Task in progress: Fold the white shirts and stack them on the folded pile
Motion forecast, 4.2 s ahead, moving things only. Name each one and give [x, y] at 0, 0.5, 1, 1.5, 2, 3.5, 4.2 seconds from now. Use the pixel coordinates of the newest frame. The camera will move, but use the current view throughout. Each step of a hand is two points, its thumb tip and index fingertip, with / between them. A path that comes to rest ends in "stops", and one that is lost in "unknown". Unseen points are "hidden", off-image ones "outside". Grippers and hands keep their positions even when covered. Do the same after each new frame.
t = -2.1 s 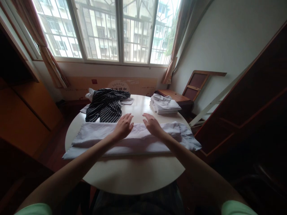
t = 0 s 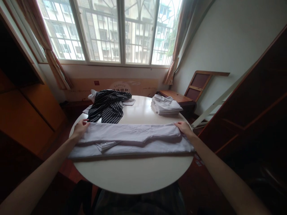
white collared shirt: [133, 140] [136, 139] [134, 139] [134, 139] [134, 139] [153, 138] [153, 138]
left hand: [89, 123]/[87, 121] [100, 122]/[98, 117] [121, 132]/[120, 126] [95, 129]/[89, 125] [90, 134]/[86, 136] [128, 119]/[131, 116] [114, 149]/[123, 133]
right hand: [174, 123]/[175, 127] [167, 122]/[169, 117] [141, 133]/[140, 127] [167, 129]/[167, 124] [168, 129]/[167, 124] unknown

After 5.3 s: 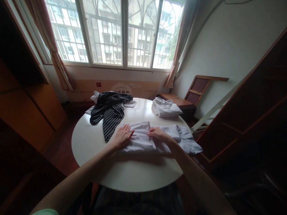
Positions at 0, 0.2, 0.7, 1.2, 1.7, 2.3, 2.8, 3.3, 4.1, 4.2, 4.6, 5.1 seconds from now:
left hand: [133, 132]/[131, 127] [128, 130]/[131, 127] [129, 129]/[133, 129] [122, 124]/[128, 124] [141, 135]/[143, 134] [144, 136]/[144, 138] [145, 133]/[146, 135] [133, 131]/[135, 127] [133, 138]/[134, 129] [133, 138]/[134, 129] [133, 133]/[130, 128] [132, 129]/[127, 125]
right hand: [148, 135]/[150, 138] [148, 137]/[151, 139] [148, 137]/[152, 139] [149, 135]/[151, 137] [148, 136]/[150, 137] [150, 140]/[150, 141] [151, 133]/[150, 135] [149, 134]/[151, 138] [126, 126]/[124, 124] [126, 126]/[124, 125] [138, 129]/[143, 125] [138, 133]/[142, 125]

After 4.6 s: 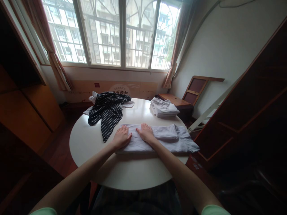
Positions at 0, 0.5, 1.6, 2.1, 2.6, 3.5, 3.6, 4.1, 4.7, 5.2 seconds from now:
white collared shirt: [152, 139] [152, 139] [152, 139] [151, 135] [133, 140] [142, 140] [141, 139] stops
left hand: [131, 133]/[128, 127] [130, 129]/[125, 125] [146, 137]/[144, 128] [155, 149]/[153, 138] unknown
right hand: [136, 129]/[141, 124] [136, 132]/[140, 124] [185, 138]/[190, 143] [177, 112]/[177, 115] [116, 124]/[119, 130] [149, 127]/[152, 129] [147, 126]/[147, 126] [147, 125]/[150, 126] [147, 125]/[148, 126] [147, 126]/[150, 128]

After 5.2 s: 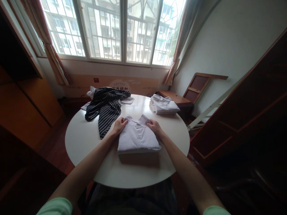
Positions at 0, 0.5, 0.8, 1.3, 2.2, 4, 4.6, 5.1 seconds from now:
white collared shirt: [138, 136] [137, 134] [135, 132] [134, 134] [133, 137] [115, 152] [127, 148] [124, 137]
left hand: [128, 121]/[124, 123] [128, 121]/[124, 122] [125, 120]/[123, 121] [127, 121]/[124, 123] [113, 149]/[119, 143] [73, 135]/[85, 132] [100, 139]/[95, 128] [113, 124]/[114, 112]
right hand: [146, 123]/[149, 126] [150, 119]/[152, 123] [150, 138]/[154, 143] [147, 151]/[153, 158] [152, 155]/[148, 153] [150, 127]/[151, 123] [167, 144]/[172, 145] [162, 155]/[161, 144]

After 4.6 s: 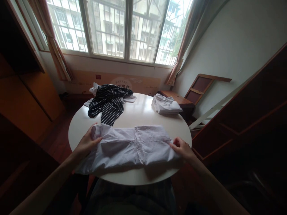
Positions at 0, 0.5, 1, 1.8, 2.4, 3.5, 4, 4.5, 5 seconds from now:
white collared shirt: [130, 146] [127, 135] stops
left hand: [104, 136]/[99, 125] [116, 122]/[118, 110] [129, 134]/[131, 129] [122, 129]/[122, 123] [121, 128]/[122, 123] unknown
right hand: [170, 143]/[174, 145] [165, 154]/[164, 143] [165, 150]/[158, 143] [166, 143]/[157, 136] [166, 149]/[160, 136] [152, 118]/[158, 124] [152, 118]/[158, 124] [144, 119]/[147, 123] [144, 123]/[145, 122]

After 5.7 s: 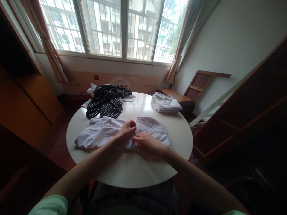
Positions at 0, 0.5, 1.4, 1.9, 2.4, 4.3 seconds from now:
white collared shirt: [127, 134] [126, 134] [126, 135] [127, 135] [127, 135] [162, 133]
left hand: [135, 128]/[135, 127] [134, 128]/[135, 128] [138, 127]/[136, 129] [135, 128]/[135, 123] [100, 145]/[103, 132] [138, 143]/[145, 133]
right hand: [138, 143]/[137, 145] [138, 145]/[138, 146] [154, 136]/[153, 129] [144, 132]/[144, 126] [137, 128]/[138, 123] unknown

